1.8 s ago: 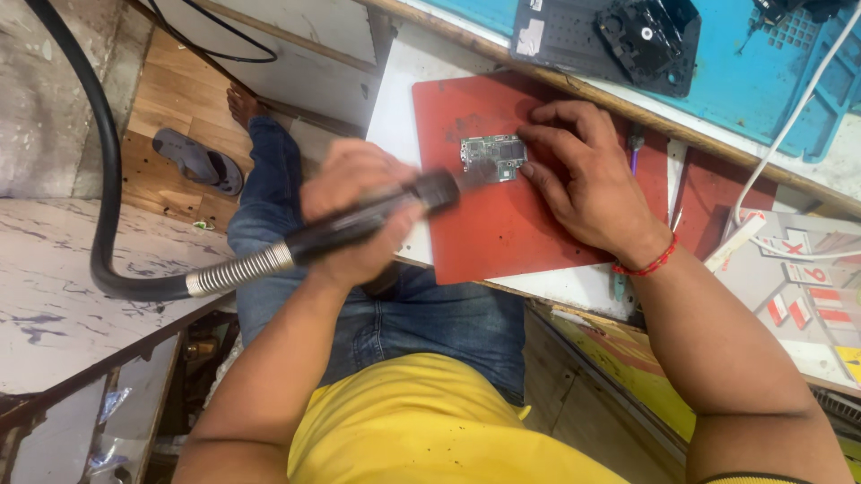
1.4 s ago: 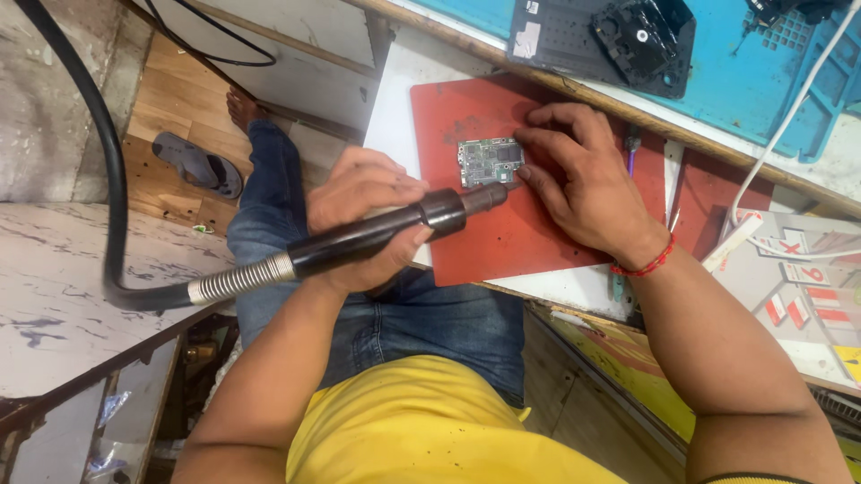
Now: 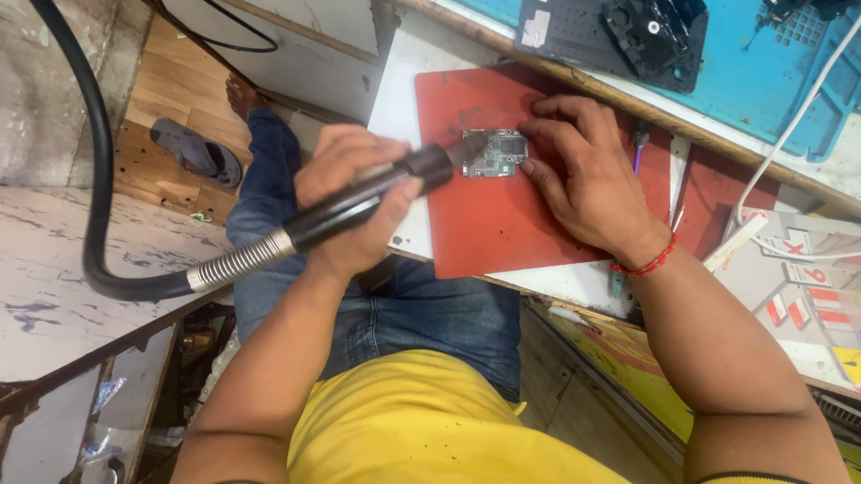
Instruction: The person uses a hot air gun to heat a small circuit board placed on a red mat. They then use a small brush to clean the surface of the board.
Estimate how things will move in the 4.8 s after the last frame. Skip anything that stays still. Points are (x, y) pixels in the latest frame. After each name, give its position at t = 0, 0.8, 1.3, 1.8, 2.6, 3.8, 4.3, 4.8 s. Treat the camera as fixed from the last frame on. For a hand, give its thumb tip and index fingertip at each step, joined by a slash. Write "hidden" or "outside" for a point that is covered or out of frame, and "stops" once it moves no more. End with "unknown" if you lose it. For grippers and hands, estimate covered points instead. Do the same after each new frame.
black hot air gun: (363, 200) (372, 220) (369, 218) (367, 220) (366, 207) (378, 237) (368, 225) (362, 224)
small circuit board: (494, 152) (491, 158) (490, 157) (492, 160) (493, 161) (496, 165) stops
left hand: (422, 197)/(410, 178) (426, 213)/(415, 183) (426, 211)/(415, 187) (422, 210)/(411, 180) (424, 195)/(406, 165) (430, 219)/(421, 194) (425, 216)/(414, 191) (415, 218)/(408, 192)
right hand: (528, 168)/(526, 129) (526, 170)/(523, 132) (526, 170)/(523, 132) (525, 172)/(522, 134) (528, 174)/(526, 135) (530, 184)/(524, 142) stops

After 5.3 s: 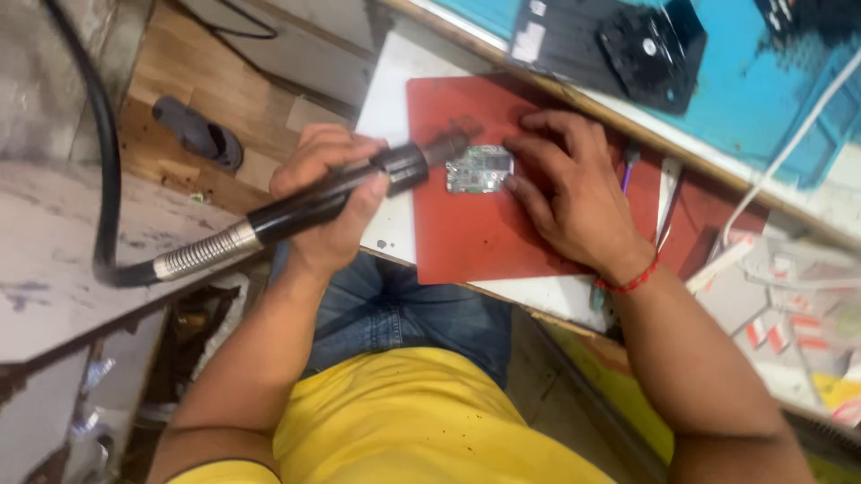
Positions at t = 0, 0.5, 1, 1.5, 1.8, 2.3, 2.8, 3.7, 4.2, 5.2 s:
black hot air gun: (334, 196) (346, 201) (348, 216) (343, 199) (343, 199) (353, 219) (356, 229) (349, 215) stops
small circuit board: (479, 169) (483, 165) (479, 158) (480, 163) (483, 161) (485, 157) (484, 162) (485, 155) stops
left hand: (388, 161)/(373, 142) (401, 194)/(391, 162) (409, 213)/(398, 186) (400, 188)/(384, 158) (403, 197)/(391, 170) (415, 222)/(401, 186) (417, 229)/(403, 193) (412, 216)/(398, 195) (410, 214)/(395, 180) (409, 207)/(397, 181)

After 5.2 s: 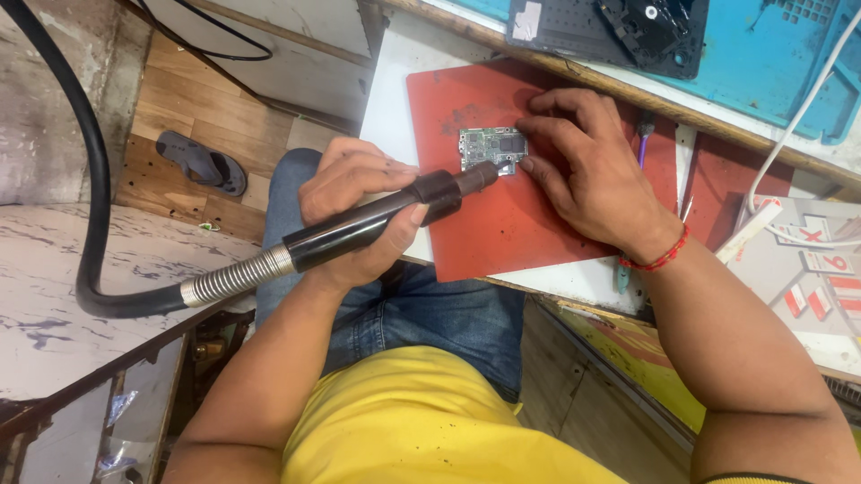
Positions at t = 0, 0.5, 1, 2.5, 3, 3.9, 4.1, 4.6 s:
black hot air gun: (366, 225) (362, 211) (369, 228) (352, 200) (363, 221) (350, 201) stops
small circuit board: (492, 149) (485, 169) (485, 162) (487, 160) stops
left hand: (423, 209)/(409, 184) (420, 203)/(405, 181) (427, 220)/(413, 187) (408, 186)/(391, 164) (425, 214)/(410, 184) (401, 190)/(389, 177) (401, 178)/(385, 154) (407, 176)/(391, 152)
right hand: (529, 163)/(524, 123) (522, 181)/(516, 141) (522, 176)/(517, 137) (523, 166)/(518, 129) stops

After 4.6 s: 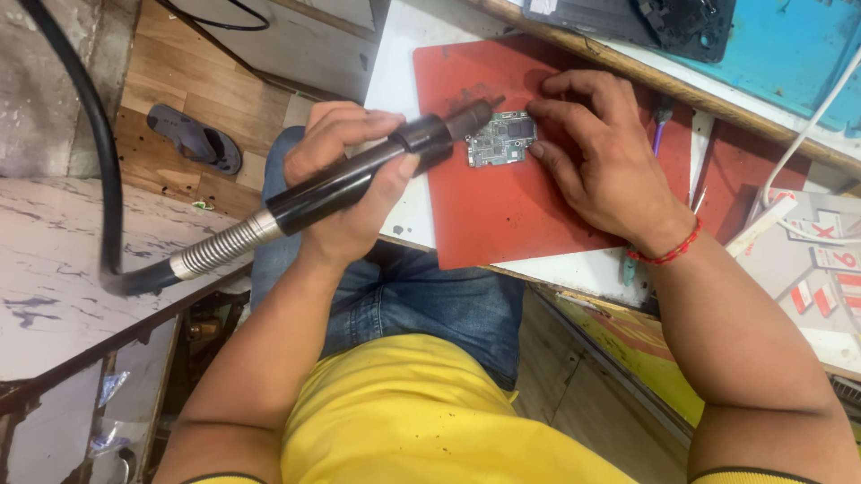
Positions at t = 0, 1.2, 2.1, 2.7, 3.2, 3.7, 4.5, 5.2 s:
black hot air gun: (352, 177) (369, 178) (357, 194) (382, 246) outside outside outside outside
small circuit board: (500, 138) (500, 139) (500, 137) (483, 147) (483, 147) (483, 147) (500, 123) (508, 128)
purple and teal brush: (657, 142) (657, 142) (657, 142) (657, 142) (657, 142) (657, 142) (602, 178) (553, 148)
left hand: (415, 159)/(398, 133) (428, 172)/(405, 135) (421, 187)/(409, 162) (472, 237)/(453, 187) outside outside (481, 171)/(475, 111) (484, 170)/(470, 114)
right hand: (537, 148)/(535, 108) (536, 149)/(533, 106) (536, 150)/(534, 108) (513, 229)/(522, 156) (548, 179)/(618, 119) (571, 166)/(595, 127) (598, 222)/(612, 193) (574, 210)/(541, 147)

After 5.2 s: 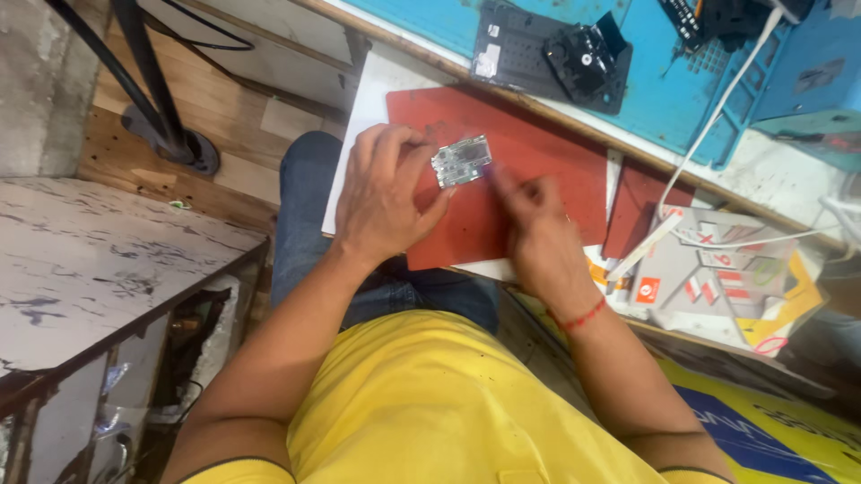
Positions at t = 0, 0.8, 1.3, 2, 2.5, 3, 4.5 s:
small circuit board: (461, 161) (459, 161) (439, 176) (445, 167) (445, 171) (450, 174) (444, 164)
purple and teal brush: (495, 181) (458, 204) (434, 207) (468, 197) (473, 189) (451, 211) (467, 185)
right hand: (519, 224)/(491, 172) (501, 244)/(484, 187) (484, 243)/(472, 181) (491, 240)/(478, 181) (491, 244)/(474, 189) (496, 241)/(476, 186) (488, 251)/(474, 185)

